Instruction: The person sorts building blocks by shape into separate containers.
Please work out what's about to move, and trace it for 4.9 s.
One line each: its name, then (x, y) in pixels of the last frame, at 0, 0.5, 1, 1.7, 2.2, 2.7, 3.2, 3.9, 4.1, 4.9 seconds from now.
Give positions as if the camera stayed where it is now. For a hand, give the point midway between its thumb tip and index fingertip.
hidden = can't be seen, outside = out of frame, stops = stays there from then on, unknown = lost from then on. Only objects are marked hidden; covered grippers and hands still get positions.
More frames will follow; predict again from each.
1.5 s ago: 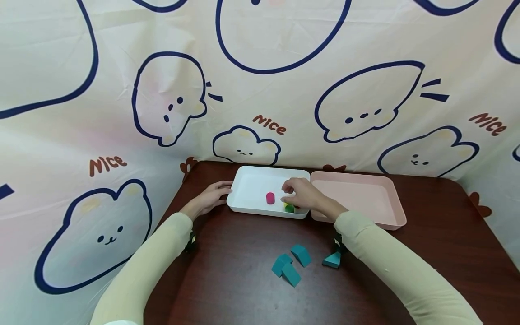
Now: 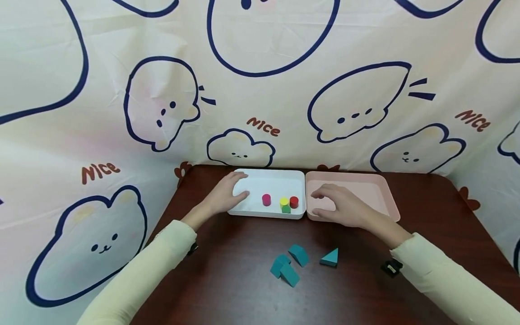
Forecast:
teal triangular block: (298, 255) (298, 255) (298, 255) (298, 255) (298, 255) (300, 254) (299, 255) (300, 254) (300, 253) (314, 233)
left hand: (243, 184) (260, 192) (276, 203) (296, 236) (297, 245) (296, 252) (295, 253) (295, 252) (295, 251) (308, 232)
right hand: (307, 204) (321, 200) (341, 198) (380, 187) (389, 186) (384, 186) stops

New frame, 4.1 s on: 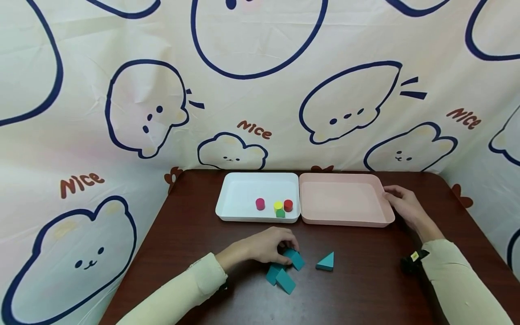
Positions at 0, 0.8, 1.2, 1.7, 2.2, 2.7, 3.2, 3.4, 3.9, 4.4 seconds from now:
teal triangular block: (295, 259) (309, 239) (321, 218) (327, 206) (328, 208) (328, 208) (326, 214) stops
left hand: (289, 257) (303, 237) (315, 217) (321, 206) (322, 208) (322, 207) (323, 208) (322, 207) (320, 215) (322, 230)

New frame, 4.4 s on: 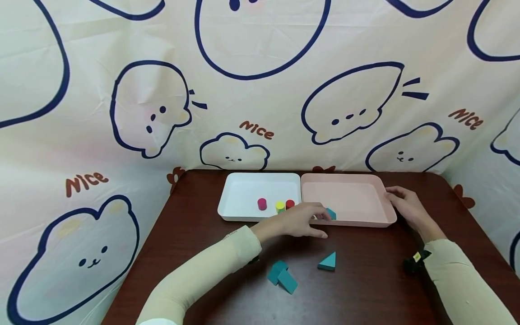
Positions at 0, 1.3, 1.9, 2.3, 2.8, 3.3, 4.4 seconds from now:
teal triangular block: (328, 262) (330, 262) (329, 263) (330, 263) (330, 255) (339, 242) (339, 205)
left hand: (324, 229) (330, 263) (331, 264) (331, 264) (331, 257) (338, 243) (337, 204)

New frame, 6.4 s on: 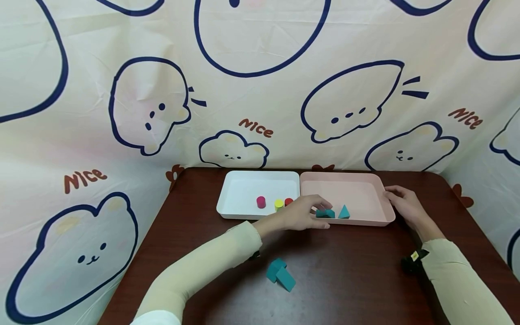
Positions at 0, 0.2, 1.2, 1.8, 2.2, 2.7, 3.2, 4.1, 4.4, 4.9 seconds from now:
teal triangular block: (275, 268) (275, 268) (275, 268) (275, 268) (275, 268) (275, 268) (276, 267) (276, 259) stops
left hand: (325, 216) (325, 220) (308, 229) (291, 239) (282, 244) (276, 254) (275, 263) (276, 255) (275, 251) (274, 255)

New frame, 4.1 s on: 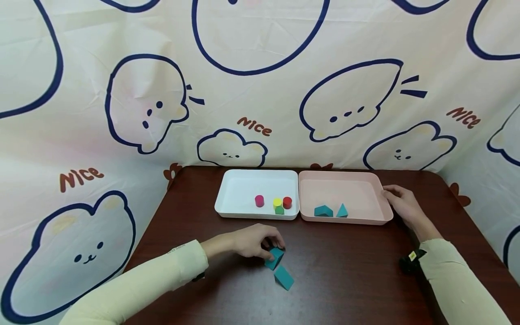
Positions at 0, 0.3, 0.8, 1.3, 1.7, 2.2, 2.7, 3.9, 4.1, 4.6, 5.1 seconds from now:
teal triangular block: (275, 258) (274, 258) (274, 256) (276, 249) (278, 247) (283, 239) (284, 233) (298, 216) (301, 214) (305, 202) (309, 197)
left hand: (274, 254) (273, 250) (272, 254) (272, 249) (273, 248) (278, 239) (279, 233) (293, 217) (295, 216) (300, 204) (304, 199)

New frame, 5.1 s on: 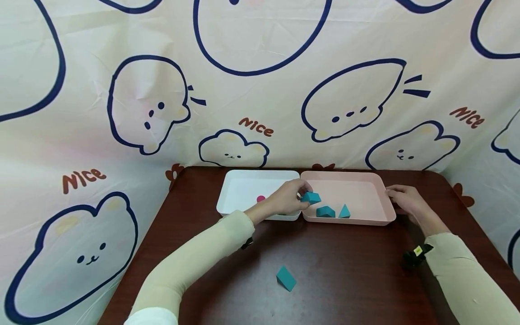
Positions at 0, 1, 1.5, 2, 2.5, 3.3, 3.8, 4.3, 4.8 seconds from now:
left hand: (306, 199) (312, 198) (315, 195) (312, 196) (312, 210) (292, 254) (282, 268) (278, 274) (276, 275)

